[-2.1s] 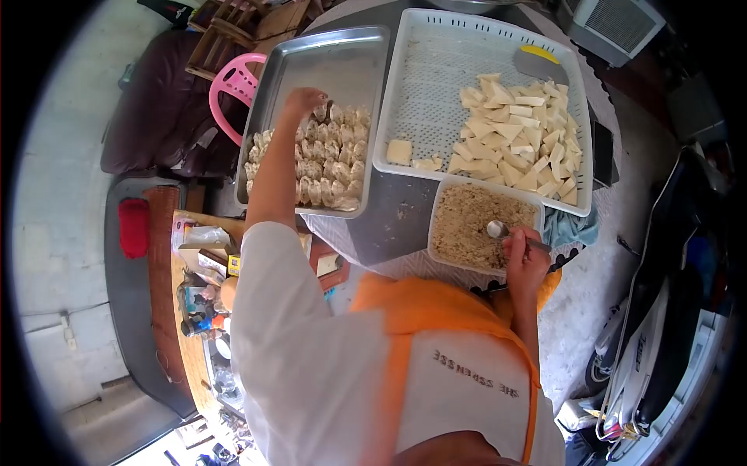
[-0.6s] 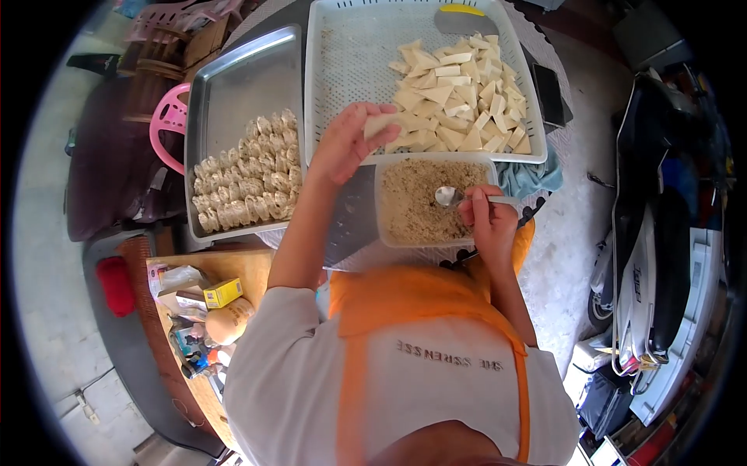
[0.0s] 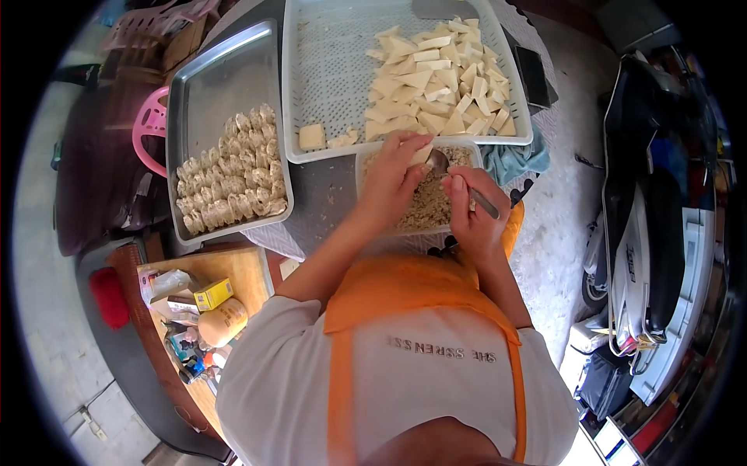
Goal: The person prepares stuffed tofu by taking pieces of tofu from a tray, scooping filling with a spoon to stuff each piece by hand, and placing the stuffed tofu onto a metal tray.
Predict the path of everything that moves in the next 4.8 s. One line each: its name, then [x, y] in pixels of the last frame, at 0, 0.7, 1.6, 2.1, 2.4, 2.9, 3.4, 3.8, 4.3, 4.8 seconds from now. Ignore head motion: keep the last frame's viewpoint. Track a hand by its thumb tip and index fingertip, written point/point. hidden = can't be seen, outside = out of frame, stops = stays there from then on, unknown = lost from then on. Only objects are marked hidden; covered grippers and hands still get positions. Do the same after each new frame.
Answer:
metal spoon: [458, 179] [460, 190] [459, 194] [440, 202] [462, 177] [455, 174] [456, 185] [458, 195] [469, 185] [442, 183]
tofu wedge: [420, 154] [411, 162] [415, 174] [420, 174] [408, 171] [387, 161] [425, 181] [424, 182] [405, 176] [403, 179]
left hand: [419, 168]/[433, 141] [414, 168]/[424, 146] [418, 177]/[432, 155] [423, 177]/[438, 155] [409, 173]/[422, 150] [389, 167]/[404, 142] [422, 184]/[438, 166] [419, 176]/[428, 169] [414, 175]/[423, 170] [387, 152]/[416, 165]
right hand: [454, 178]/[454, 176] [461, 189]/[460, 187] [457, 193]/[457, 191] [439, 199]/[437, 198] [461, 178]/[455, 179] [462, 167]/[450, 172] [447, 180]/[447, 183] [449, 183]/[451, 184] [484, 175]/[473, 179] [449, 177]/[438, 178]

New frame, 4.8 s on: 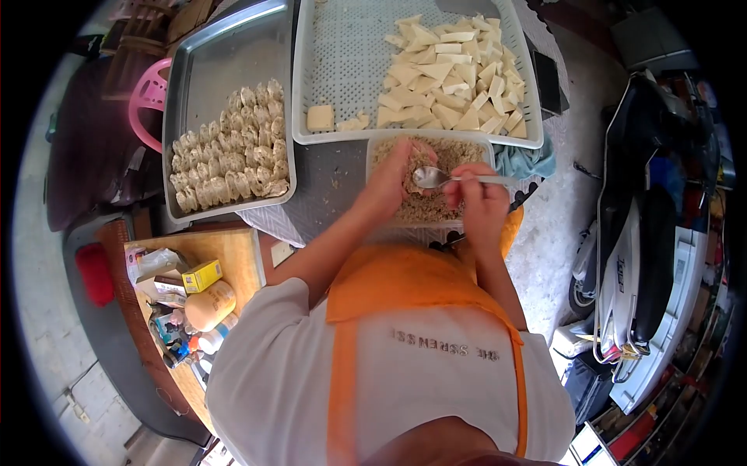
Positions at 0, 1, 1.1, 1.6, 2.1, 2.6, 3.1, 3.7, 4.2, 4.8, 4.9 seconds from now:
metal spoon: [458, 178] [471, 178] [466, 178] [477, 182] [498, 180] [462, 178] [495, 181] [471, 183] [461, 185] stops
tofu wedge: [417, 170] [417, 151] [419, 150] [432, 166] [427, 171] [428, 174] [415, 168] [415, 160] [238, 70] [215, 110] [216, 110]
left hand: [403, 140]/[430, 157] [414, 146]/[412, 178] [418, 148]/[415, 179] [436, 140]/[445, 167] [430, 148]/[446, 162] [414, 136]/[444, 161] [400, 133]/[431, 156] [410, 130]/[408, 171] [240, 54]/[247, 49] [222, 87]/[224, 105] [224, 85]/[224, 106]
right hand: [466, 173]/[454, 173] [478, 175]/[472, 172] [471, 177]/[464, 173] [478, 179]/[472, 176] [511, 180]/[502, 173] [466, 175]/[460, 173] [507, 179]/[498, 175] [476, 179]/[469, 178] [470, 181]/[463, 181] stops

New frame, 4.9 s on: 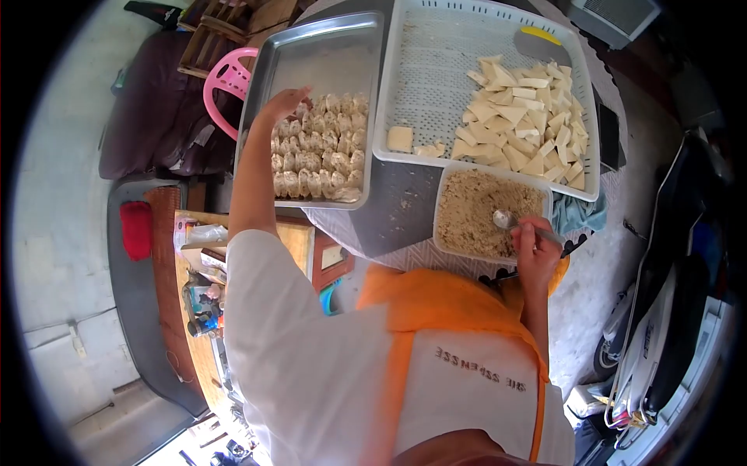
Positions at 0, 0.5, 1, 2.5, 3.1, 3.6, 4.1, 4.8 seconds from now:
metal spoon: [519, 225] [521, 224] [527, 227] [513, 218] [528, 221] [536, 220] [533, 221] [507, 218]
tofu wedge: hidden [484, 73] [463, 94] [483, 194] [494, 208] [482, 194] [487, 192] [480, 206]
left hand: [311, 87]/[308, 107] [474, 67]/[485, 61] [472, 107]/[474, 95] [482, 207]/[500, 191] [495, 215]/[511, 200] [484, 194]/[497, 189] [497, 199]/[502, 196] [478, 181]/[493, 196]
right hand: [526, 225]/[521, 222] [525, 225]/[520, 232] [535, 226]/[528, 224] [512, 218]/[505, 226] [522, 219]/[520, 219] [536, 214]/[535, 221] [543, 213]/[534, 215] [510, 217]/[504, 217]

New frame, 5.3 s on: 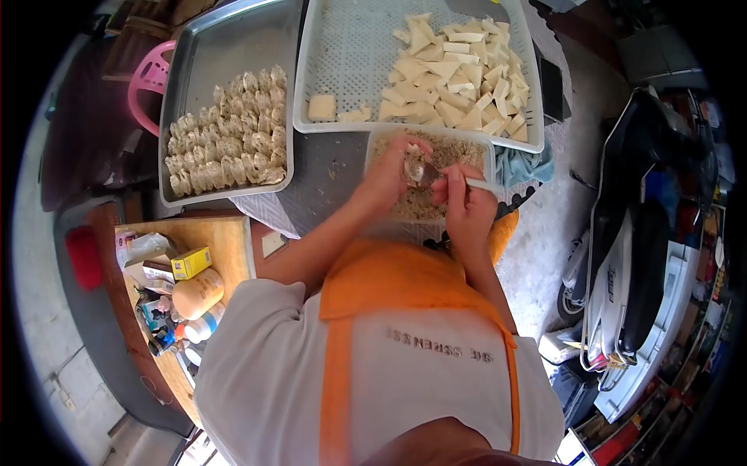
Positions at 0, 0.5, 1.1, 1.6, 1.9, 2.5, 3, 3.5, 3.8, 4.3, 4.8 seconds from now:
metal spoon: [442, 176] [482, 182] [483, 180] [451, 184] [479, 181] [466, 195] [461, 188] [462, 188] [463, 188] [470, 190] [468, 190]
tofu wedge: [413, 164] [420, 166] [424, 161] [415, 170] [409, 174] [433, 165] [418, 175] [410, 180] [412, 174] [429, 164] [436, 166]
left hand: [401, 133]/[427, 152] [422, 137]/[416, 167] [437, 173]/[447, 157] [418, 142]/[419, 170] [417, 139]/[429, 162] [435, 160]/[445, 168] [427, 153]/[429, 174] [416, 144]/[414, 178] [416, 135]/[417, 170] [430, 141]/[444, 137] [435, 134]/[445, 154]
right hand: [453, 171]/[445, 171] [497, 179]/[485, 177] [501, 173]/[487, 174] [450, 180]/[444, 189] [488, 171]/[475, 174] [469, 188]/[466, 193] [461, 179]/[454, 194] [462, 180]/[456, 194] [461, 180]/[456, 193] [459, 184]/[455, 195] [460, 184]/[459, 198]

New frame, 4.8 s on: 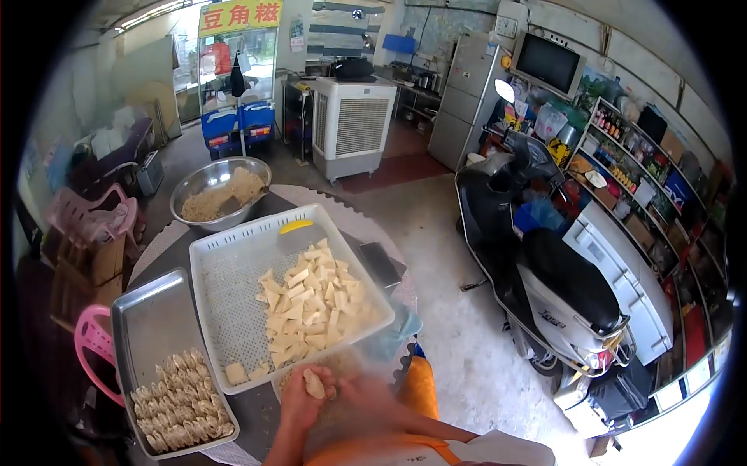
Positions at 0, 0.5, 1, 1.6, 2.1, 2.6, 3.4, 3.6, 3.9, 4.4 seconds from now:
left hand: [302, 365]/[314, 374] [301, 369]/[315, 372] [292, 369]/[307, 361] [305, 373]/[317, 387] [310, 379]/[319, 392] [309, 381]/[317, 401] [307, 381]/[320, 393] [297, 379]/[306, 398] [298, 378]/[310, 398] [276, 373]/[310, 376]
right hand: [341, 384]/[349, 391] [341, 387]/[351, 394] [340, 382]/[345, 390] [345, 385]/[348, 390] [342, 387]/[349, 392] [344, 390]/[346, 389] [342, 383]/[351, 392] [342, 384]/[349, 393] [342, 384]/[349, 393] [366, 365]/[361, 377]

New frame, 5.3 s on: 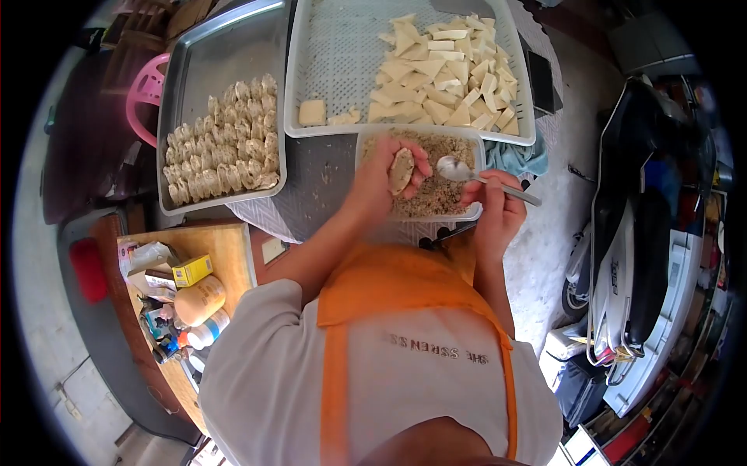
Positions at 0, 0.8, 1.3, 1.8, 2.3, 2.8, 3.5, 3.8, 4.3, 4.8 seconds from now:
metal spoon: [481, 179] [487, 174] [469, 172] [463, 174] [458, 174] [459, 174] hidden hidden hidden [435, 159]
tofu wedge: [402, 170] [407, 155] [412, 152] [273, 84] [208, 104] [199, 111] hidden hidden hidden hidden
tofu wedge: hidden hidden hidden hidden hidden hidden hidden [394, 26] [372, 93] [413, 150]
left hand: [385, 135]/[419, 159] [422, 163]/[429, 151] [414, 145]/[412, 174] [270, 73]/[290, 94] [206, 96]/[204, 92] [210, 93]/[211, 90] [399, 27]/[405, 18] [387, 29]/[391, 20] [387, 100]/[394, 89] [414, 150]/[431, 131]
right hand: [494, 179]/[485, 173] [502, 173]/[491, 169] [484, 170]/[474, 169] [469, 171]/[462, 168] [464, 171]/[458, 169] [461, 173]/[455, 170] [451, 179]/[454, 179] [455, 177]/[455, 173] [480, 173]/[471, 170] [456, 191]/[456, 182]

